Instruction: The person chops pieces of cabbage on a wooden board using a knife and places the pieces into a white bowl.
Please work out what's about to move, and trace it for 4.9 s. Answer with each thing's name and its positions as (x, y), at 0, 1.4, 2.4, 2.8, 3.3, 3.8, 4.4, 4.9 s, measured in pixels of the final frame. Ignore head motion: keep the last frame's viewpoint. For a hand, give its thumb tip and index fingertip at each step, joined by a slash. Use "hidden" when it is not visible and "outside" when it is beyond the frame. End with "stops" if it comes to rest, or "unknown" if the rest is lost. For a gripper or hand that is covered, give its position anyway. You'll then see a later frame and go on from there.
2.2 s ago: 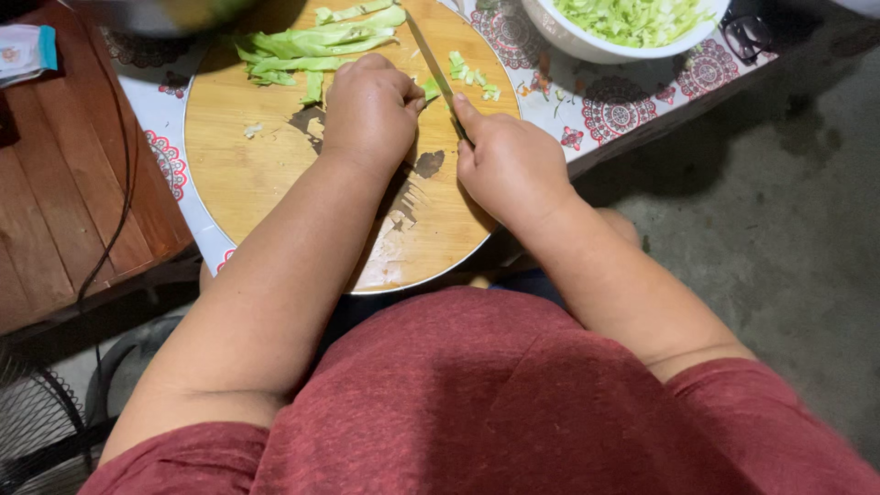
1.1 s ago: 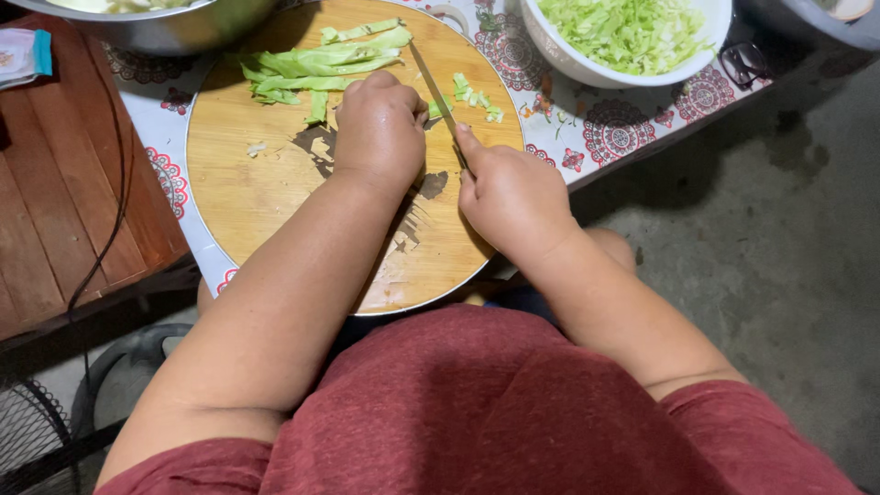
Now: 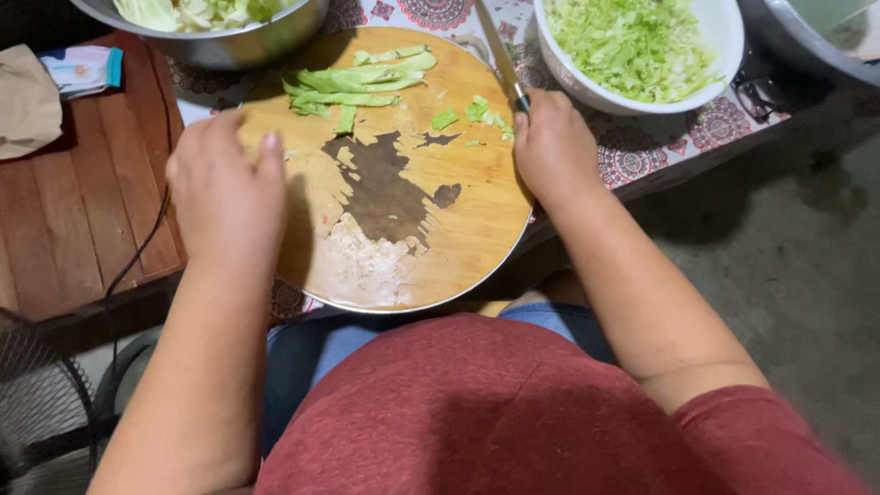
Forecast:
black-handled knife: (503, 62) (483, 84) (413, 173) (450, 180) stops
round wooden cutting board: (378, 168) (392, 180) stops
white bowl of chopped cabbage: (639, 41) (639, 41) (639, 41) (639, 41) (641, 26) (657, 45) (658, 46) (648, 62)
metal bowl of cabbage leaves: (206, 21) outside outside stops
left hand: (280, 148)/(252, 122) (225, 6)/(246, 2) (297, 57)/(227, 3) (329, 150)/(280, 90) (434, 129)/(417, 56) outside outside outside
right hand: (518, 116)/(525, 93) (507, 141)/(509, 109) (458, 196)/(440, 163) (547, 82)/(570, 53) (705, 64)/(709, 64) (715, 98)/(716, 73) (720, 100)/(696, 101) (712, 116)/(692, 106)

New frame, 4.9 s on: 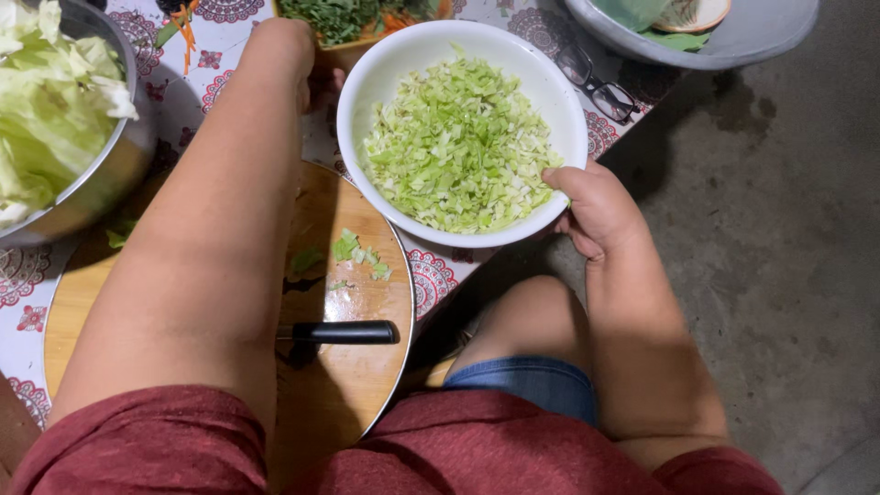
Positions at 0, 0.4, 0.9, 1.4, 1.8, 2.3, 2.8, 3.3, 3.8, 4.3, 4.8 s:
round wooden cutting board: (286, 316) (286, 316) (286, 316) (286, 316) (286, 316) (286, 316) (286, 316) (286, 316) (286, 316) (252, 313) (143, 316)
white bowl of chopped cabbage: (462, 133) (460, 134) (456, 136) (456, 141) (429, 133) (503, 113) (472, 118) stops
metal bowl of cabbage leaves: (41, 121) (41, 121) (41, 121) (41, 121) (41, 121) (41, 121) outside (164, 38) (219, 56) (182, 139) (182, 139)
orange container of herbs: (360, 19) (409, 8) (448, 1) stops
left hand: (304, 38)/(322, 52) outside/(342, 29) outside/(344, 34) (306, 132)/(287, 106) outside outside/(17, 214) (18, 206)/(64, 215) (157, 119)/(164, 104) (177, 87)/(200, 95) (64, 411)/outside outside
right hand: (551, 175)/(532, 160) (548, 173)/(529, 162) (538, 177)/(516, 168) (532, 199)/(506, 173) (512, 188)/(486, 164) (597, 138)/(563, 135) (602, 162)/(610, 104) (531, 157)/(528, 97) (468, 240)/(472, 183) (332, 316)/(344, 261) (213, 276)/(217, 217)

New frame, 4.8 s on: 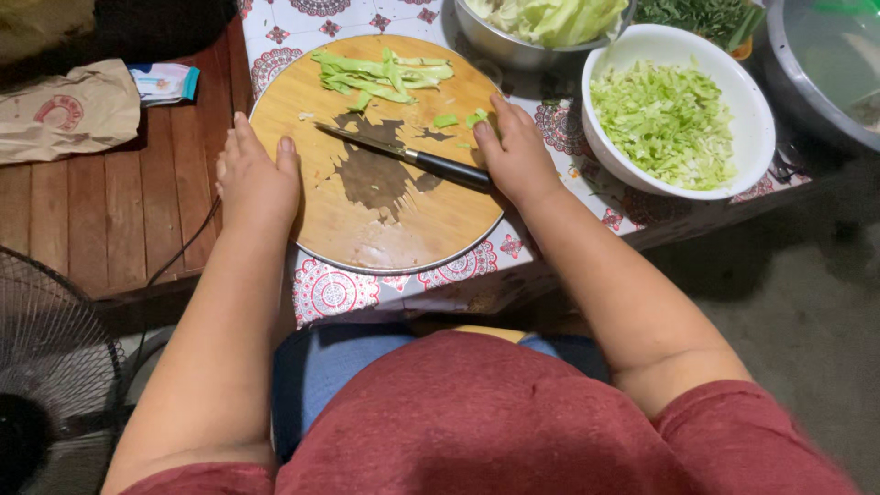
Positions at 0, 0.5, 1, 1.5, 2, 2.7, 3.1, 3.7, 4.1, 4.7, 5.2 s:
black-handled knife: (407, 155) (457, 109) (478, 131) (473, 139) (480, 142) (464, 128) (472, 141) (477, 149) (466, 152) (474, 149) (463, 152)
left hand: (288, 141)/(234, 113) (417, 144)/(414, 127) (439, 125)/(437, 125) (440, 122)/(437, 122) (444, 123)/(438, 125) (448, 129)/(445, 127) (443, 128)/(445, 128) (442, 137)/(438, 137) (441, 136)/(439, 137) (444, 164)/(444, 132) (447, 163)/(441, 135)
right hand: (478, 129)/(493, 97) (482, 159)/(485, 140) (493, 182)/(501, 150) (486, 190)/(491, 154) (488, 191)/(493, 149) (479, 179)/(471, 141) (488, 198)/(484, 159) (492, 202)/(486, 162) (484, 207)/(476, 166) (496, 202)/(486, 163) (481, 209)/(475, 168)

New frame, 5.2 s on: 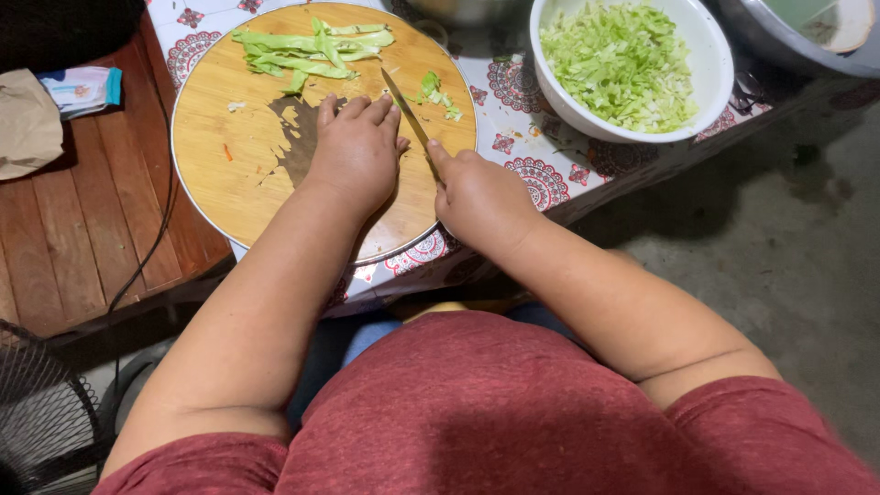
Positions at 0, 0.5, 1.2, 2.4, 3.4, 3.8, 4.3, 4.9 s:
black-handled knife: (418, 129) (433, 127) (463, 105) (465, 102) (464, 108) (443, 123) (449, 119) (451, 114)
bunch of cabbage strips: (308, 49) (308, 49) (269, 43) (322, 48) (287, 48) stops
pale cabbage stem strip: hidden hidden hidden hidden hidden (403, 108) (379, 88) (395, 110)
left hand: (403, 143)/(392, 113) (399, 141)/(394, 111) (333, 34)/(340, 23) (275, 13)/outside (358, 60)/(353, 67) (389, 125)/(376, 120) (361, 118)/(360, 104) (368, 127)/(371, 126)
right hand: (444, 190)/(432, 145) (459, 182)/(444, 141) (476, 168)/(478, 124) (480, 170)/(480, 127) (475, 163)/(476, 121) (464, 183)/(459, 145) (472, 176)/(465, 139) (470, 162)/(470, 127)

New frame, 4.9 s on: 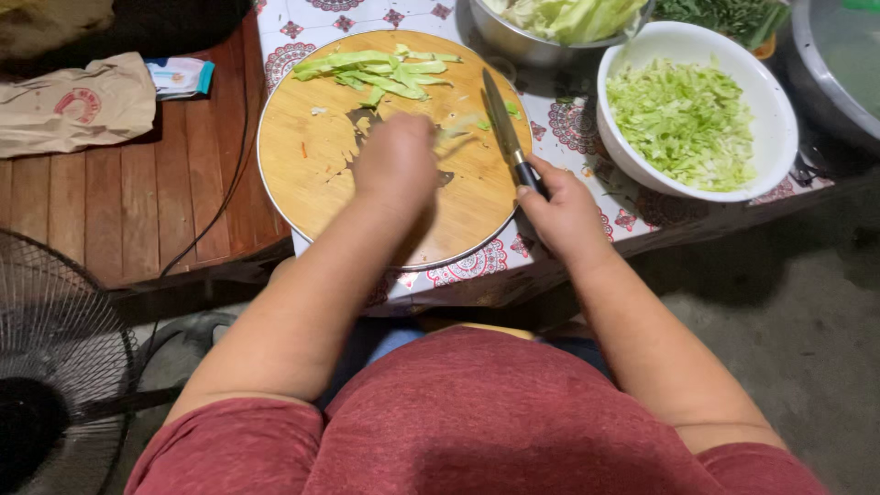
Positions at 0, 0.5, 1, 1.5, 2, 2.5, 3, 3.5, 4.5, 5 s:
black-handled knife: (512, 144) (466, 161) (458, 163) (458, 163) (458, 163) (458, 163) (458, 163) (458, 163) (458, 163) (450, 99)
handful of chopped cabbage bits: (504, 119) (504, 119) (494, 125) (484, 131) (494, 111) (662, 81) hidden hidden hidden hidden
pale cabbage stem strip: (454, 133) (417, 104) (421, 123) (424, 125) (426, 120) (429, 120) (429, 119) (281, 83) (267, 120) (237, 168)
left hand: (427, 146)/(429, 145) (392, 124)/(389, 124) (399, 144)/(398, 135) (397, 148)/(399, 147) (401, 141)/(399, 137) (399, 144)/(401, 145) (400, 144)/(401, 140) (258, 92)/(251, 99) (253, 137)/(246, 131) (238, 201)/(238, 199)
right hand: (520, 191)/(524, 156) (474, 207)/(475, 169) (497, 139)/(472, 114) (483, 145)/(481, 140) (496, 100)/(488, 91) (667, 94)/(662, 68) (495, 162)/(486, 154) (547, 99)/(537, 85) (492, 167)/(511, 132) (491, 147)/(495, 108)

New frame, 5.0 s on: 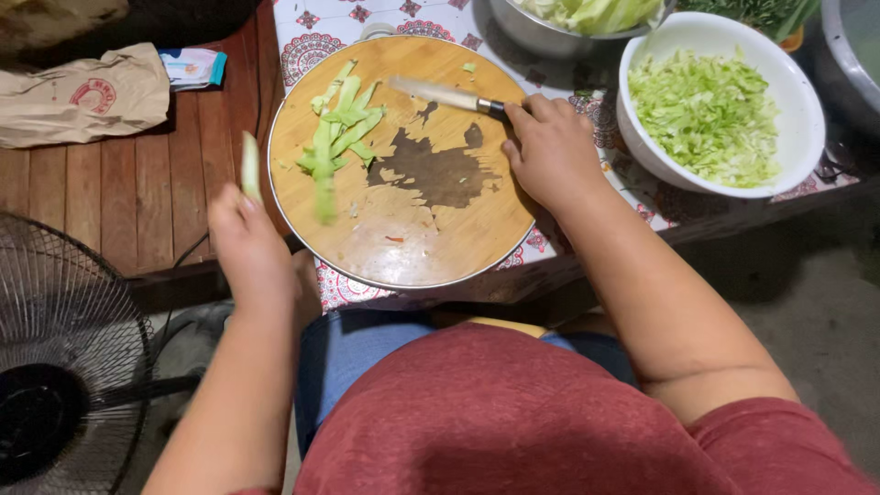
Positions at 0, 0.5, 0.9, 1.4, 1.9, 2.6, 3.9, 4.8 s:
black-handled knife: (474, 103) (513, 123) (532, 131) (536, 129) (487, 131) (515, 78) (559, 82) (515, 109)
bunch of cabbage strips: (337, 135) (358, 132) (378, 120) (496, 153) (437, 151) (437, 151) (402, 86) (410, 111)
pale cabbage stem strip: (250, 168) (340, 96) (354, 77) hidden hidden hidden hidden hidden
left hand: (251, 200)/(250, 198) (319, 119)/(321, 110) (388, 151)/(361, 102) (469, 159)/(486, 136) (289, 113)/(274, 88) (324, 213)/(259, 162) (460, 119)/(466, 123) (323, 99)/(324, 94)
right hand: (507, 149)/(511, 110) (533, 165)/(536, 129) (528, 177)/(533, 142) (531, 179)/(536, 143) (492, 206)/(499, 166) (529, 140)/(540, 96) (540, 147)/(554, 113) (512, 156)/(525, 121)

